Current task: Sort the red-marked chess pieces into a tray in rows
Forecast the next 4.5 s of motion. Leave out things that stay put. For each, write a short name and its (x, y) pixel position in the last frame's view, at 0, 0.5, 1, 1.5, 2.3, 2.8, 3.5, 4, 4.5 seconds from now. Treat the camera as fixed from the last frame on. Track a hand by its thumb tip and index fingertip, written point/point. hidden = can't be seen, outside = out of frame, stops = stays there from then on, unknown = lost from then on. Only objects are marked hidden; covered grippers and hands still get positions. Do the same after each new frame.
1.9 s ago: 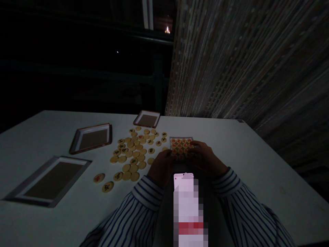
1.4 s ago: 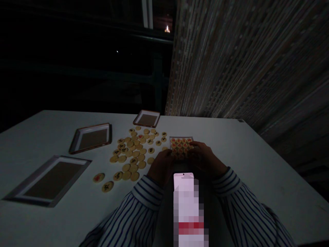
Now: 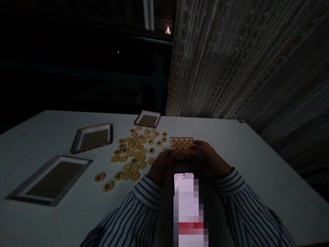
left hand: (174, 160)/(178, 158) (173, 160)/(177, 158) (174, 160)/(177, 157) (162, 149)/(163, 146) (112, 167)/(115, 161) (84, 184)/(91, 175) (104, 199)/(101, 189) (107, 198)/(107, 187) (110, 194)/(111, 183)
right hand: (194, 160)/(191, 148) (199, 162)/(194, 149) (200, 161)/(196, 149) (202, 149)/(201, 145) (199, 150)/(196, 147) (186, 163)/(182, 161) (147, 188)/(147, 185) (125, 192)/(127, 186) (123, 193)/(124, 186)

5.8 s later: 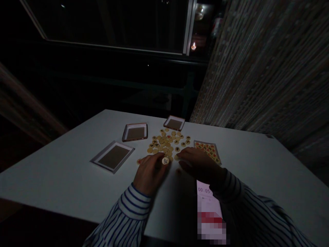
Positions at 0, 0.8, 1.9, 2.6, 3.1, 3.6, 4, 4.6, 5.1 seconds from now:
round wooden chess piece: (166, 161) (187, 156) (201, 152) (205, 152) (205, 151) (203, 153) (210, 152) (208, 152) (207, 152)
left hand: (166, 164)/(164, 155) (185, 160)/(186, 151) (201, 155)/(200, 149) (208, 157)/(206, 157) (201, 157)/(202, 153) (201, 156)/(203, 153) (196, 154)/(198, 152) stops
right hand: (181, 163)/(177, 158) (205, 154)/(200, 153) (214, 153)/(211, 153) (208, 156)/(204, 154) (208, 156)/(204, 152) (205, 158)/(202, 156) (209, 158)/(208, 151) (207, 162)/(206, 154) (206, 161)/(205, 155)

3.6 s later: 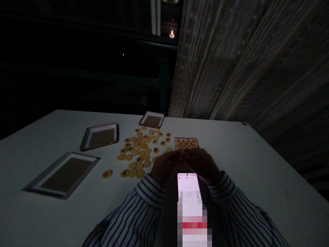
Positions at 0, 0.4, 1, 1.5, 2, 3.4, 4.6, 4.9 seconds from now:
round wooden chess piece: (182, 153) (191, 151) (189, 150) (189, 149) (189, 149) hidden hidden hidden
right hand: (184, 160)/(182, 157) (190, 157)/(189, 149) (189, 160)/(187, 152) (188, 159)/(187, 153) (187, 159)/(187, 154) (188, 159)/(186, 154) (193, 158)/(192, 153) (194, 158)/(193, 152)

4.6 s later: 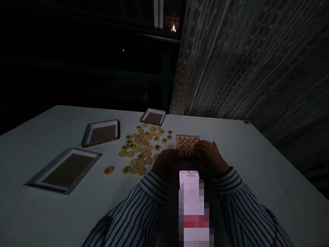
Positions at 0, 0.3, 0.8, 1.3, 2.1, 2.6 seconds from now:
right hand: (195, 155)/(194, 151) (196, 156)/(194, 150) (202, 155)/(201, 150) (202, 155)/(201, 151) (206, 146)/(204, 148) (204, 147)/(203, 149)

